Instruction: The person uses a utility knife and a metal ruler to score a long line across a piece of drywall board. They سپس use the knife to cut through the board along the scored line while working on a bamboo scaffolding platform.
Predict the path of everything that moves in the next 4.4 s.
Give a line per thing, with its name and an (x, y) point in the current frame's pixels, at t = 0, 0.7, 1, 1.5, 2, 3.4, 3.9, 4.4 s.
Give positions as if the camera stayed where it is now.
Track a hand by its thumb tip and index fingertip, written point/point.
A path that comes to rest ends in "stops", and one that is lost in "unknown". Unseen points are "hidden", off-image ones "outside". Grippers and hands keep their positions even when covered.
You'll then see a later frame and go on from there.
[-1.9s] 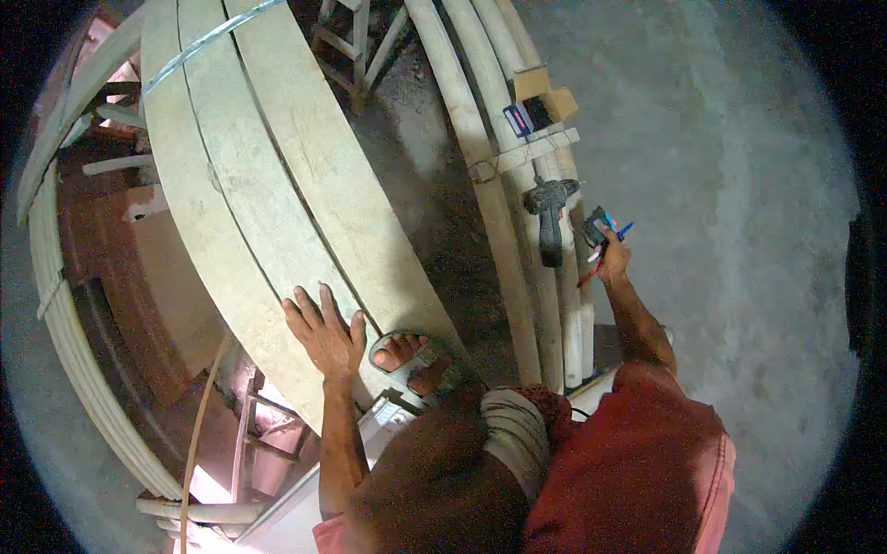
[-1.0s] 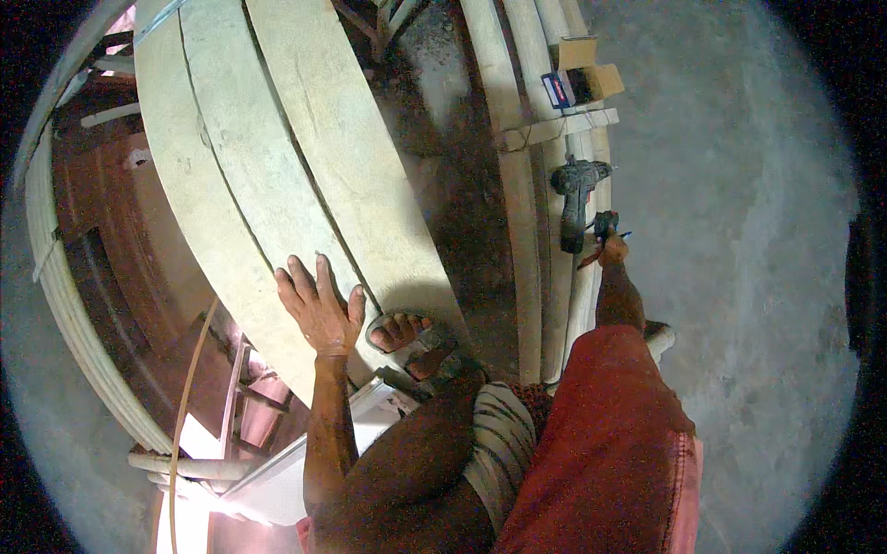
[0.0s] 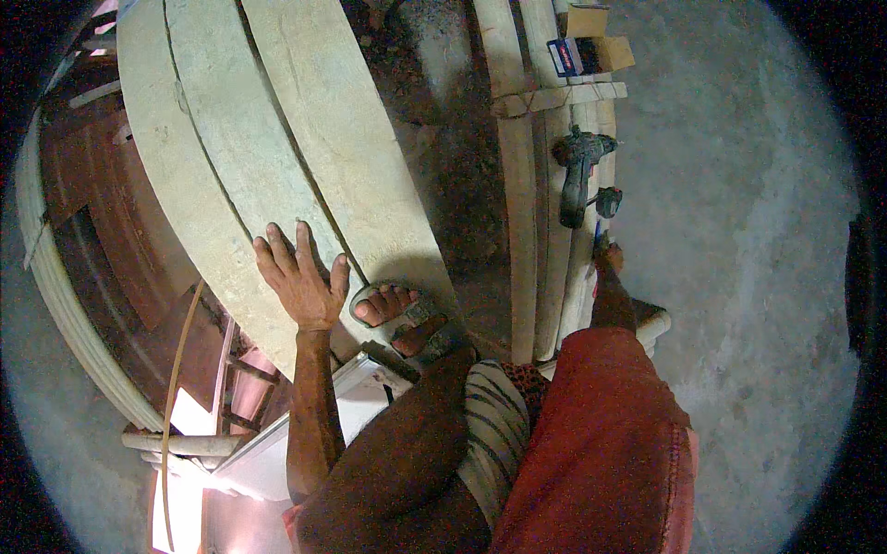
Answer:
red utility knife: (597, 274) (385, 197) (226, 409) (250, 422) (255, 395) (284, 505) (259, 470) (373, 371)
white drywall board: (274, 457) (274, 457) (274, 457) (313, 461) (309, 438) (322, 523) (253, 514) (210, 408)
long metal straightedge: (274, 429) (274, 429) (274, 429) (264, 441) (250, 421) (275, 520) (218, 495) (265, 342)
left hand: (342, 255)/(301, 224) (314, 348)/(287, 320) (307, 496)/(289, 491) (358, 471)/(359, 464) (339, 453)/(336, 438) (333, 526)/(328, 510) (226, 539)/(218, 522) (135, 442)/(134, 423)
right hand: (603, 236)/(609, 234) (358, 212)/(356, 203) (235, 415)/(232, 410) (263, 429)/(255, 416) (265, 411)/(261, 399) (289, 521)/(271, 508) (236, 498)/(226, 479) (307, 373)/(312, 352)

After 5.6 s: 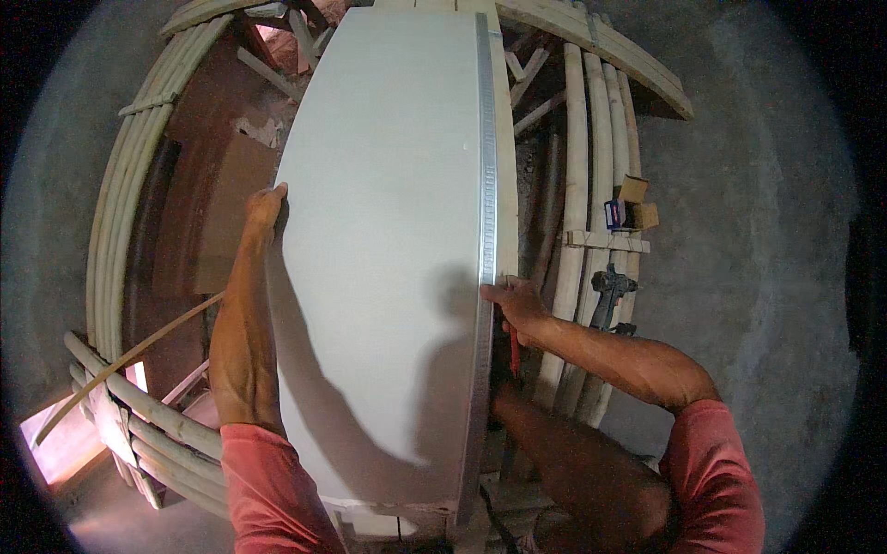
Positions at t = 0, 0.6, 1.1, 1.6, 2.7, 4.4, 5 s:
red utility knife: (513, 339) (513, 328) (506, 320) (517, 304) (573, 364) (665, 537) (455, 410)
white drywall board: (388, 235) (388, 242) (381, 246) (358, 294) (339, 367) (341, 338) (370, 315)
long metal straightedge: (489, 229) (485, 235) (476, 235) (461, 268) (446, 333) (446, 333) (450, 323)
left hand: (285, 186)/(282, 195) (292, 196)/(280, 192) (290, 198)/(280, 189) (270, 256)/(255, 235) (287, 442)/(288, 428) (285, 427)/(282, 415) (265, 426)/(265, 422)
right hand: (480, 290)/(490, 294) (480, 285)/(493, 290) (472, 283)/(488, 284) (478, 263)/(492, 255) (544, 368)/(554, 342) (673, 523)/(675, 520) (446, 415)/(456, 405)

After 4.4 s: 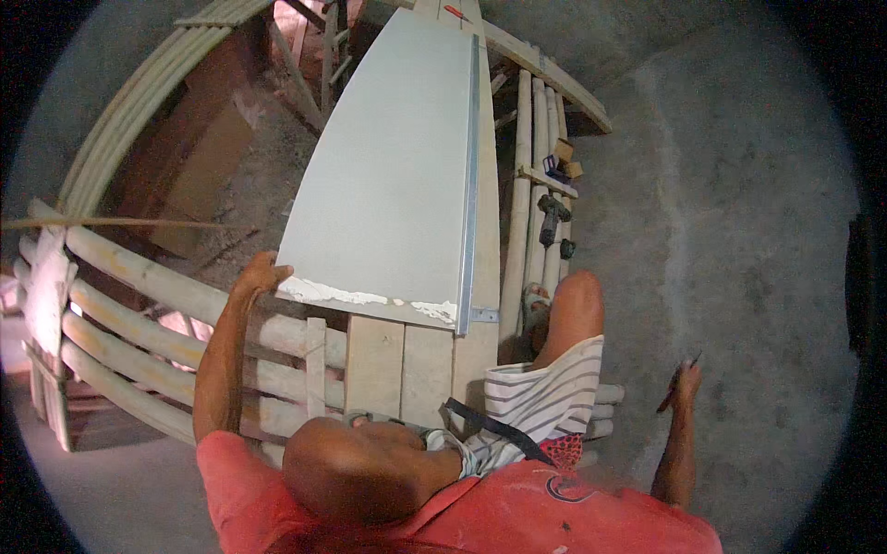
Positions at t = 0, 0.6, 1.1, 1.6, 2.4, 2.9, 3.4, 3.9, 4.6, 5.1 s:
red utility knife: (679, 384) (465, 254) (468, 264) (486, 293) (457, 353) (456, 362) (454, 364) stops
white drywall board: (399, 152) (420, 142) (420, 146) (402, 156) (428, 152) stops
long metal straightedge: (471, 166) (464, 180) (462, 189) (463, 195) (454, 203) (458, 194) (457, 194) (455, 205) (451, 218) (449, 214)
left hand: (288, 271)/(282, 267) (265, 267)/(262, 271) (270, 276)/(266, 276) (277, 270)/(272, 246) (467, 191)/(453, 159) stops
right hand: (680, 362)/(679, 365) (459, 254)/(464, 254) (458, 263)/(460, 263) (480, 273)/(482, 271) (442, 348)/(452, 343) (439, 354)/(448, 350) (438, 357)/(448, 351) (441, 353)/(451, 349) (443, 351)/(454, 349) (437, 354)/(444, 351)

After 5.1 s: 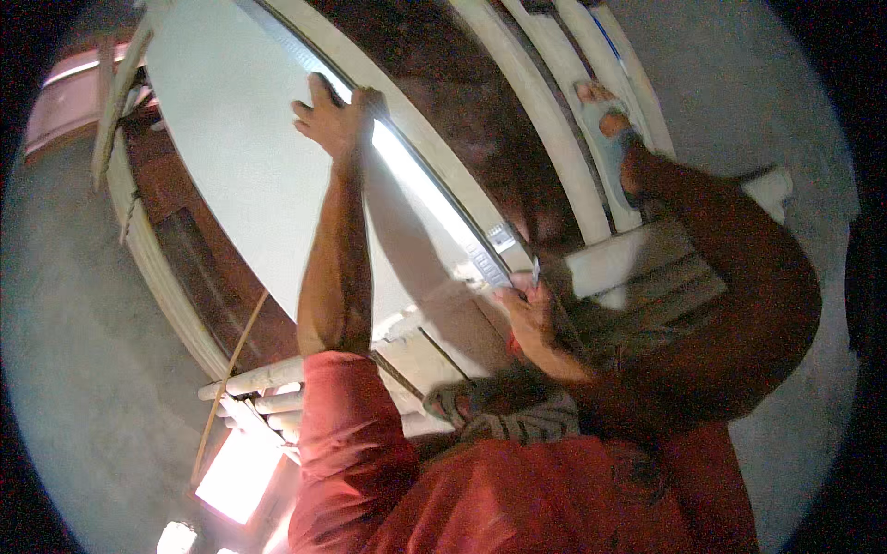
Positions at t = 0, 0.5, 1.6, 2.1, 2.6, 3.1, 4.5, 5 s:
long metal straightedge: (374, 136) (357, 103) (357, 106) (379, 133) (380, 136) (377, 130) (360, 105) (359, 104)
left hand: (366, 89)/(314, 76) (371, 94)/(322, 80) (369, 92)/(318, 79) (364, 94)/(317, 79) (368, 91)/(318, 76) (371, 91)/(319, 76) (372, 93)/(322, 79) (345, 91)/(321, 72)

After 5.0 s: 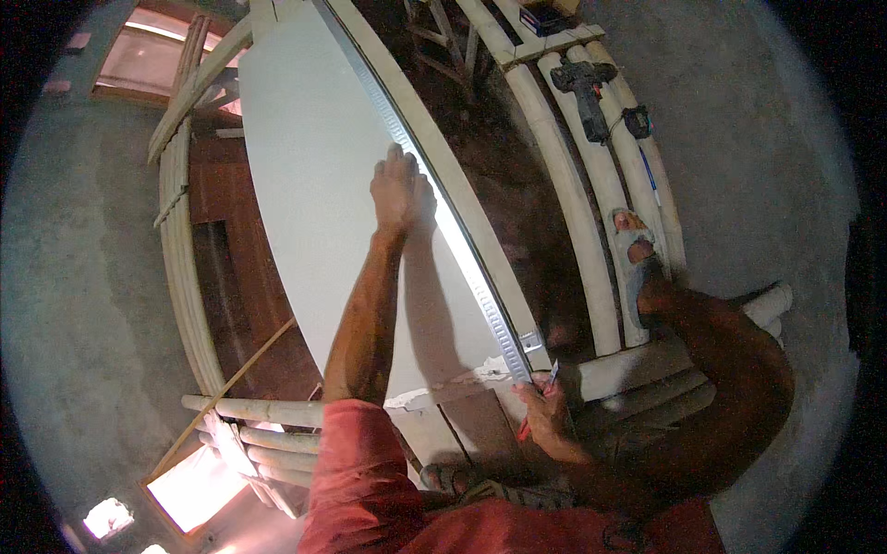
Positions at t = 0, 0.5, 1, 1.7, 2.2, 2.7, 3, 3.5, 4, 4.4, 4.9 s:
red utility knife: (541, 396) (549, 397) (502, 220) (458, 205) (456, 203) (470, 222) (481, 242) (505, 291) (530, 346) (494, 267) (487, 271)
long metal straightedge: (434, 194) (437, 205) (446, 209) (446, 211) (451, 213) (457, 212) (459, 213) (453, 213) (456, 213) (458, 212) (456, 220)
left hand: (425, 178)/(407, 153) (438, 215)/(415, 159) (439, 216)/(418, 157) (443, 218)/(415, 153) (445, 214)/(420, 154) (449, 214)/(421, 155) (449, 211)/(421, 154) (445, 212)/(415, 153) (446, 210)/(415, 148) (443, 205)/(422, 153) (449, 202)/(453, 193)
right hand: (522, 384)/(528, 381) (532, 382)/(542, 376) (485, 224)/(494, 204) (459, 214)/(458, 195) (461, 214)/(456, 195) (475, 232)/(469, 211) (486, 257)/(474, 231) (512, 303)/(504, 277) (530, 357)/(529, 329) (500, 283)/(495, 253) (491, 284)/(489, 259)

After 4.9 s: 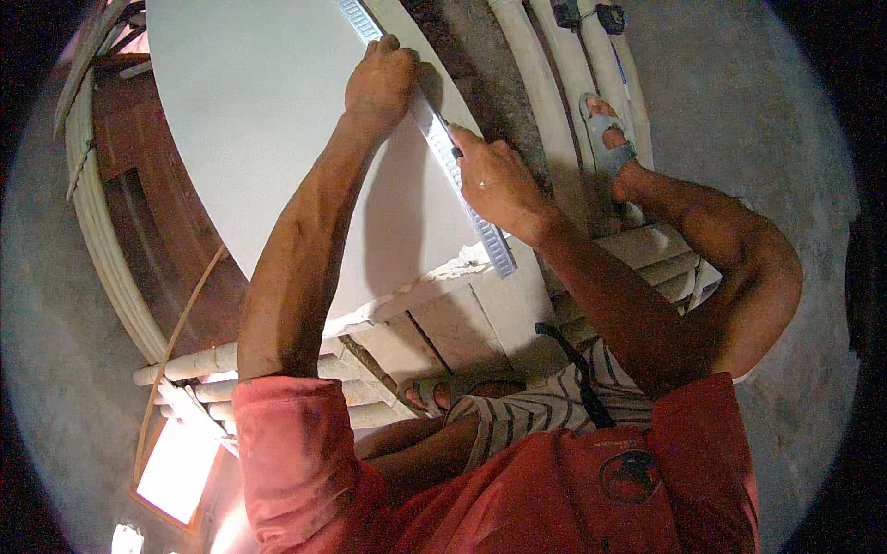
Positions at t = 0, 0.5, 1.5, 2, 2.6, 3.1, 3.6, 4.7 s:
red utility knife: (456, 144) (461, 146) (473, 169) (497, 220) (523, 277) (506, 227) (525, 282) (439, 101)
left hand: (403, 71)/(407, 62) (435, 126)/(403, 62) (434, 130)/(402, 64) (434, 126)/(404, 60) (434, 126)/(402, 59) (426, 122)/(396, 56) (428, 120)/(399, 54) (436, 141)/(393, 73)
right hand: (463, 159)/(457, 131) (472, 162)/(457, 133) (484, 189)/(476, 158) (505, 233)/(494, 202) (530, 291)/(521, 261) (514, 240)/(503, 210) (535, 300)/(525, 269) (446, 111)/(439, 86)

